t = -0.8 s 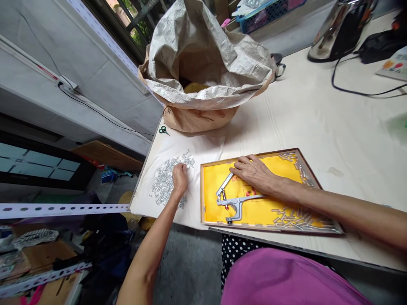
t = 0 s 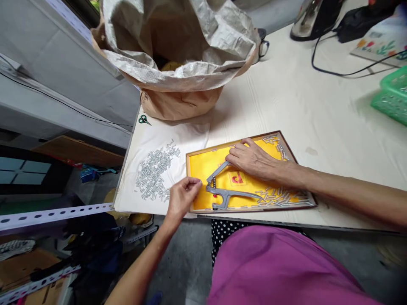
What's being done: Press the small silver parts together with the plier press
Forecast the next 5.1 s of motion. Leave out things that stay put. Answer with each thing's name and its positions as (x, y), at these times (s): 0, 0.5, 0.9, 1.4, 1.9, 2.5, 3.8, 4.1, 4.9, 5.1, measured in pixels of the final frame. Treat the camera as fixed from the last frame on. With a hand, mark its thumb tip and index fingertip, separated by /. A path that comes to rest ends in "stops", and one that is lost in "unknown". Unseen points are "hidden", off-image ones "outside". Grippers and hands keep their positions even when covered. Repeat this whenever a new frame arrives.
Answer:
silver plier press: (223, 191) (224, 191) (224, 191) (223, 191) (223, 190) (224, 191) (227, 191) (232, 183) (229, 187) (232, 192)
small silver part: (201, 181) (214, 199) (215, 200) (214, 200) (215, 200) (216, 203) hidden hidden hidden hidden
left hand: (199, 181)/(198, 182) (217, 199)/(213, 202) (217, 200)/(214, 203) (217, 200)/(213, 204) (218, 200)/(213, 203) (220, 201)/(214, 205) (230, 193)/(224, 169) (227, 186)/(227, 166) (236, 180)/(234, 174) (234, 169)/(231, 174)
right hand: (231, 161)/(233, 164) (232, 162)/(234, 164) (230, 163)/(231, 163) (228, 163)/(228, 163) (226, 163)/(227, 162) (229, 189)/(227, 165) (237, 183)/(226, 177) (241, 175)/(229, 166) (239, 187)/(235, 172) (243, 194)/(244, 177)

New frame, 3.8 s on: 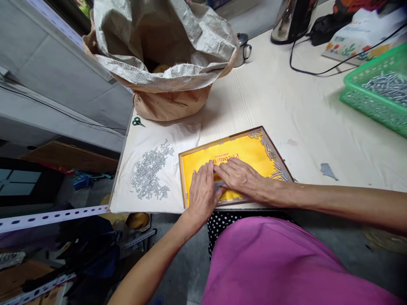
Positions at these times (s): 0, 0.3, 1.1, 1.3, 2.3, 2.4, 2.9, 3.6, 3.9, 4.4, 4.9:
silver plier press: (218, 184) (222, 177) (220, 180) (223, 185) (223, 177) (219, 180) (220, 174) (216, 175) (215, 176) stops
small silver part: hidden hidden hidden hidden hidden hidden (180, 149) (211, 184) (210, 186) (211, 191) (211, 191)
left hand: (221, 186)/(214, 163) (219, 179)/(217, 161) (226, 173)/(225, 169) (223, 162)/(221, 168) (173, 150)/(173, 151) (173, 149)/(173, 151) (182, 151)/(181, 150) (213, 184)/(209, 186) (212, 185)/(208, 188) (213, 188)/(209, 194) (212, 188)/(209, 194)
right hand: (227, 176)/(217, 171) (230, 168)/(219, 161) (229, 179)/(225, 166) (232, 185)/(233, 170) (241, 179)/(235, 178) (237, 181)/(231, 182) (238, 175)/(232, 177) (231, 175)/(228, 177) (230, 176)/(227, 178) (227, 181)/(221, 161) (228, 178)/(221, 155)

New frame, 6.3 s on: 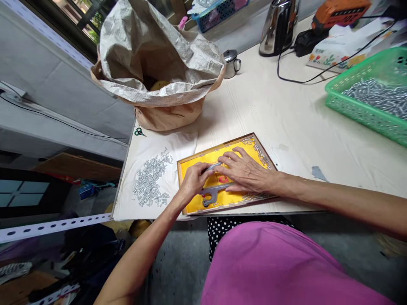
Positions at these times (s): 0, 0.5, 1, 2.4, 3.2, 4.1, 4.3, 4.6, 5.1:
silver plier press: (214, 188) (213, 182) (213, 179) (216, 172) (218, 176) (222, 178) (223, 176) (224, 173) (216, 184)
left hand: (214, 171)/(217, 170) (213, 160)/(213, 162) (170, 161)/(172, 164) (212, 178)/(209, 182) (213, 185)/(211, 188) (224, 180)/(222, 164) (223, 178)/(222, 162) (222, 177)/(221, 170) (215, 165)/(218, 164)
right hand: (225, 187)/(215, 170) (224, 182)/(221, 176) (231, 176)/(229, 179) (232, 172)/(229, 174) (225, 177)/(225, 162) (224, 177)/(218, 160) (230, 172)/(225, 163) (230, 170)/(231, 172) (225, 188)/(228, 176)

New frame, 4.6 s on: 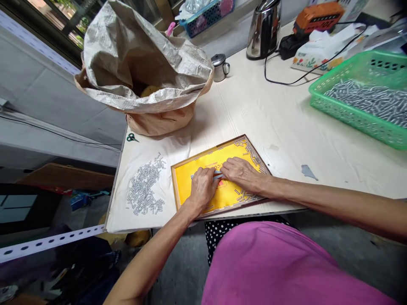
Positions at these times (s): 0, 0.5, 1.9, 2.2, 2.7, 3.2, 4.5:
silver plier press: (218, 176) (210, 188) (209, 180) (210, 181) (211, 181) (212, 182) (220, 174)
small silver part: hidden hidden (186, 177) (202, 188) (205, 192) (206, 194) hidden
left hand: (216, 180)/(215, 173) (209, 168)/(211, 167) (184, 177)/(184, 179) (203, 186)/(202, 189) (206, 189)/(204, 193) (206, 191)/(205, 195) (220, 177)/(219, 174)
right hand: (224, 173)/(224, 174) (219, 191)/(222, 179) (231, 182)/(230, 186) (232, 181)/(230, 185) (232, 182)/(229, 184) (225, 184)/(215, 158) (223, 175)/(226, 173)

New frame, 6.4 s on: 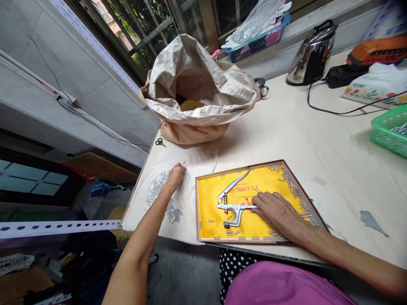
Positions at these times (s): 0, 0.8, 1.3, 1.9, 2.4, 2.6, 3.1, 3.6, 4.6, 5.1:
silver plier press: (234, 206) (235, 206) (235, 204) (236, 205) (236, 205) (236, 205) (235, 204) (247, 205) (251, 194) (273, 189)
small silver part: hidden (213, 193) (227, 214) (228, 217) (229, 218) (229, 218) (228, 218) hidden hidden hidden
right hand: (253, 206)/(255, 207) (257, 207)/(250, 206) (258, 208)/(252, 209) (257, 206)/(252, 207) (253, 211)/(250, 195) (254, 210)/(242, 181) (253, 205)/(252, 189) (257, 196)/(249, 194) (284, 195)/(278, 198) (303, 202)/(297, 203)

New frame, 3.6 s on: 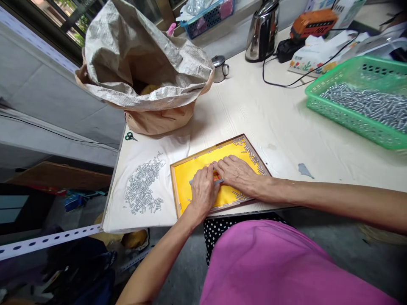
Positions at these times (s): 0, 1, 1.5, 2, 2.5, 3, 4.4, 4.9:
silver plier press: (217, 180) (217, 170) (234, 162) (234, 157) (226, 165) (208, 190) (208, 185) (207, 184)
left hand: (216, 180)/(215, 167) (181, 182)/(178, 175) (167, 198)/(169, 202) (164, 197)/(166, 198) (171, 200)/(171, 197) (156, 184)/(160, 184) (204, 190)/(201, 196) (205, 194)/(203, 198)
right hand: (223, 171)/(218, 171) (242, 165)/(239, 168) (256, 167)/(253, 169) (256, 165)/(253, 168) (252, 170)/(248, 173) (222, 184)/(225, 185) (226, 183)/(221, 186) (225, 183)/(222, 188)

